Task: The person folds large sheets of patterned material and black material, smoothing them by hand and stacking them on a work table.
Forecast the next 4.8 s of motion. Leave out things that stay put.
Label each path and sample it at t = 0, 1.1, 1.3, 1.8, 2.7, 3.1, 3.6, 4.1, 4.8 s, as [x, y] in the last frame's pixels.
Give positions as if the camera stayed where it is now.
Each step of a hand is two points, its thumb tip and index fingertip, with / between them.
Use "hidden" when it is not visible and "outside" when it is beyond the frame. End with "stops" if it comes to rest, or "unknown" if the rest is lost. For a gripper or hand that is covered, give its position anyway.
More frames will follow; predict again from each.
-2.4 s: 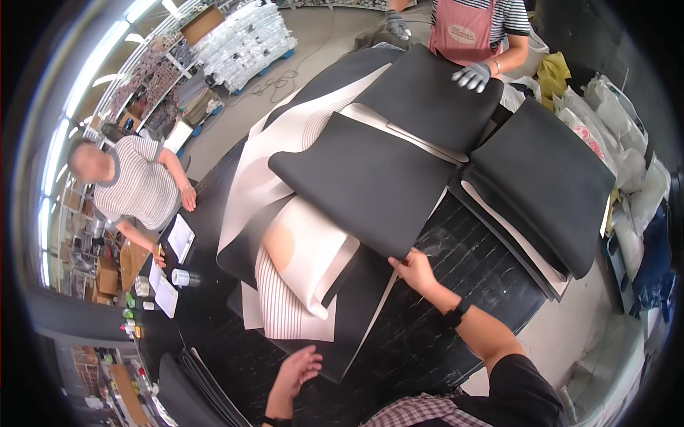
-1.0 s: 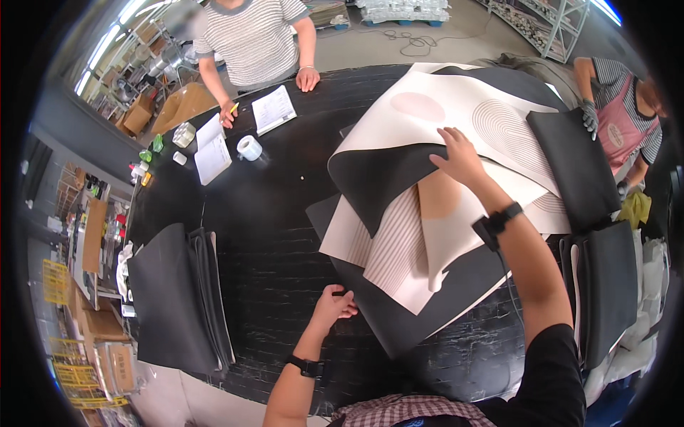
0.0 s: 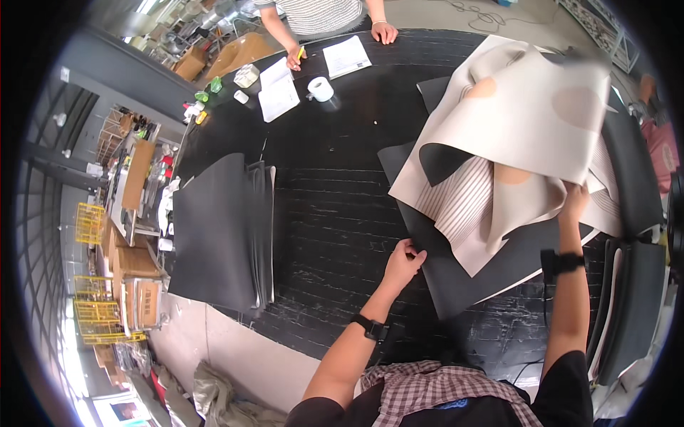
cream patterned mat with circles and black backing: [524, 123] [601, 169] [582, 224] [503, 291] [484, 308] [526, 300] [524, 293] [556, 302] [518, 265]
left hand: [426, 249]/[413, 238] [496, 200]/[502, 137] [346, 364]/[349, 303] [243, 391]/[237, 363] [388, 281]/[388, 282] [479, 360]/[482, 354] [486, 307]/[471, 295] [482, 289]/[472, 285] [407, 233]/[405, 228]
right hand: [580, 174]/[575, 164] [610, 194]/[616, 178] [575, 242]/[595, 224] [553, 279]/[558, 263] [513, 374]/[520, 358] [572, 206]/[599, 194] [593, 212]/[589, 218] [659, 270]/[656, 256] unknown

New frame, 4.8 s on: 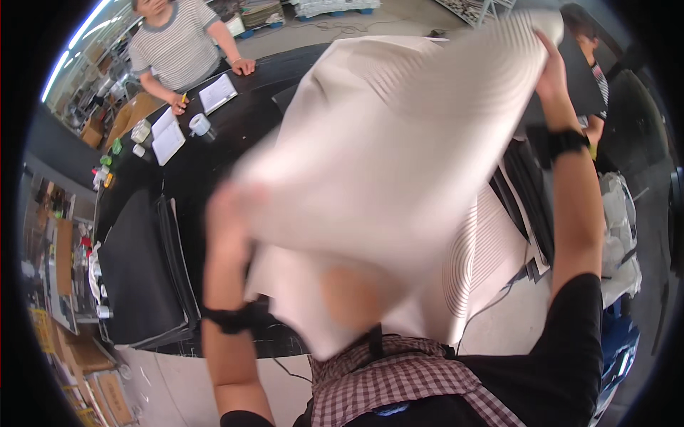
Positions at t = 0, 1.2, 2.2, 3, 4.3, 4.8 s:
cream patterned mat with circles and black backing: [374, 181] [363, 222] [386, 245] [346, 254] [307, 255] [302, 262]
left hand: [263, 182]/[265, 184] [209, 258]/[212, 266] [264, 345]/[265, 341] [268, 345]/[278, 347] [229, 321]/[253, 320] [254, 318]/[257, 311]
right hand: [544, 37]/[529, 29] [493, 259]/[511, 254] [600, 265]/[597, 263] [457, 322]/[443, 304] [261, 343]/[263, 331] [374, 300]/[374, 280]

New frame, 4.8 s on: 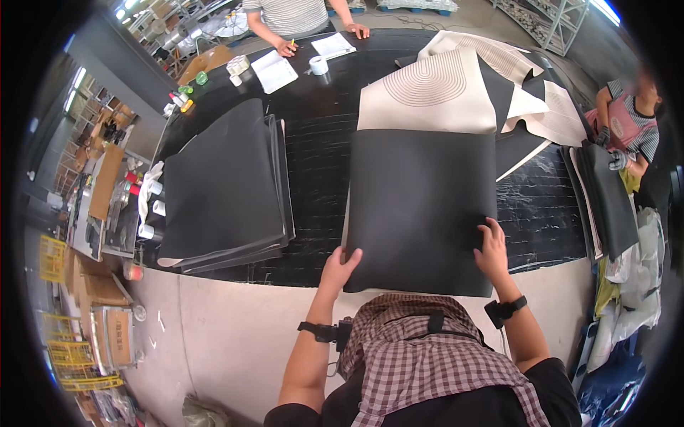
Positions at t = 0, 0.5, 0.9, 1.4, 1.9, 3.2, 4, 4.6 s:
cream patterned mat with circles and black backing: [419, 197] [417, 200] [414, 202] [415, 197] [422, 197] [493, 184] [507, 207] [472, 214]
left hand: [355, 248]/[350, 248] [361, 231]/[343, 224] [342, 241]/[329, 233] [430, 298]/[423, 317] [373, 314]/[375, 306] [394, 270]/[362, 195] [281, 169]/[286, 151] [311, 234]/[302, 229]
right hand: [474, 245]/[480, 224] [476, 231]/[489, 224] [476, 235]/[478, 232] [473, 240]/[467, 239] [458, 279]/[444, 286] [589, 125]/[587, 131] [646, 188]/[641, 193] [631, 241]/[626, 240]

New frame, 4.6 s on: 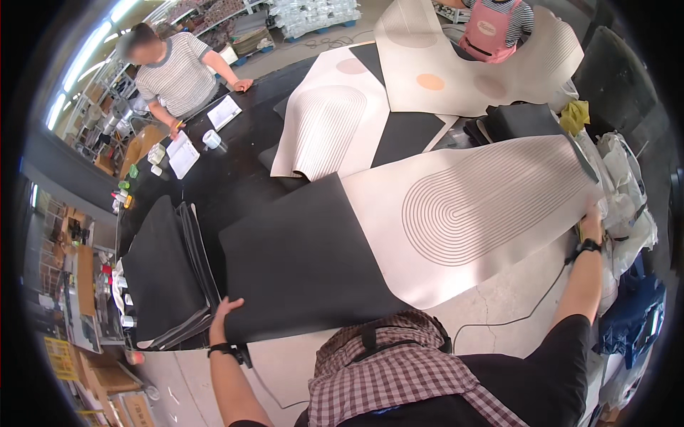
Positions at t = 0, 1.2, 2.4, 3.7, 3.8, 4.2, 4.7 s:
cream patterned mat with circles and black backing: [369, 240] [359, 245] [367, 242] [309, 272] [305, 274] [315, 270] [313, 272]
left hand: [235, 296]/[233, 292] [254, 325]/[241, 302] [253, 327]/[232, 299] [260, 284]/[237, 275] [250, 276]/[229, 262] [251, 291]/[243, 295] [251, 286]/[251, 298]
right hand: [592, 189]/[587, 189] [466, 277]/[456, 262] [508, 219]/[506, 214] [406, 253]/[402, 252] [403, 249]/[399, 249] [403, 252]/[398, 251] [383, 250]/[386, 247]

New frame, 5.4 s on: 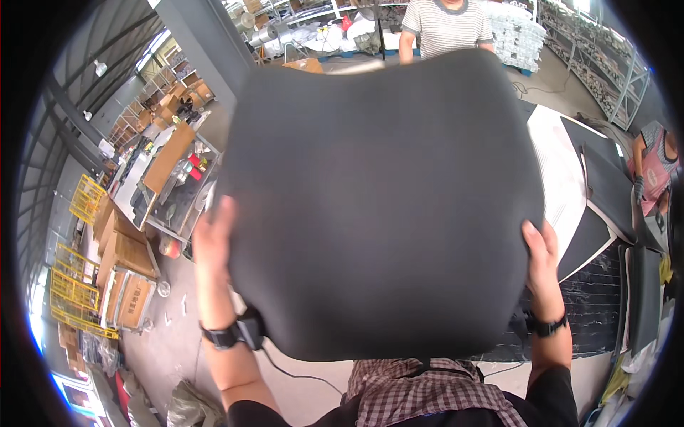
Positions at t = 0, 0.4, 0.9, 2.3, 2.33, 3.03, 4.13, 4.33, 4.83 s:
cream patterned mat with circles and black backing: [379, 208] [314, 221] [320, 222] [311, 191] [313, 186] [308, 180] [325, 203] stops
left hand: [230, 196]/[238, 199] [250, 229]/[242, 240] [351, 208]/[360, 196] [346, 211]/[376, 205] [346, 211]/[372, 209] [348, 216]/[344, 215] [361, 251]/[366, 232] [363, 249]/[368, 230] [357, 245]/[364, 229]
right hand: [525, 221]/[511, 213] [381, 220]/[387, 217] [362, 262]/[380, 260] [351, 268]/[351, 251] [347, 268]/[346, 250] [358, 255]/[356, 239] [493, 317]/[492, 312] [518, 342]/[531, 334] [518, 347]/[530, 338]

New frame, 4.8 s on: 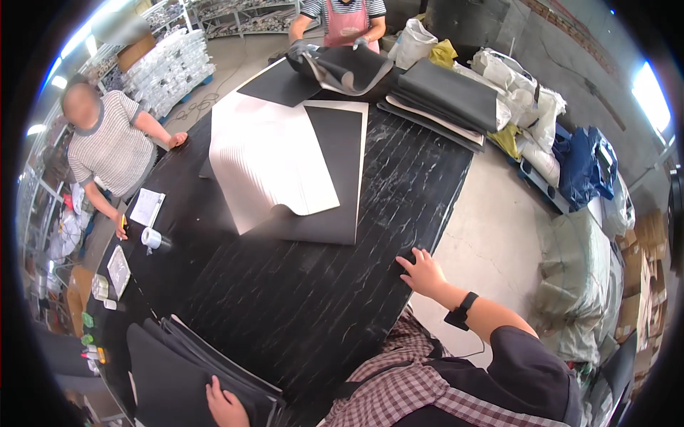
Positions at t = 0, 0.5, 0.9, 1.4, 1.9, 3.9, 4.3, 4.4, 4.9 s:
left hand: [224, 392]/[213, 378] [328, 336]/[316, 330] [325, 337]/[314, 337] [327, 339]/[317, 338] [330, 341]/[319, 341] unknown
right hand: [403, 274]/[402, 255] [449, 132]/[443, 131] [455, 117]/[448, 105] [461, 118]/[456, 110] [436, 120]/[433, 107] [417, 115]/[406, 116] [412, 117]/[395, 116] [409, 117]/[393, 116] [393, 132]/[381, 125]

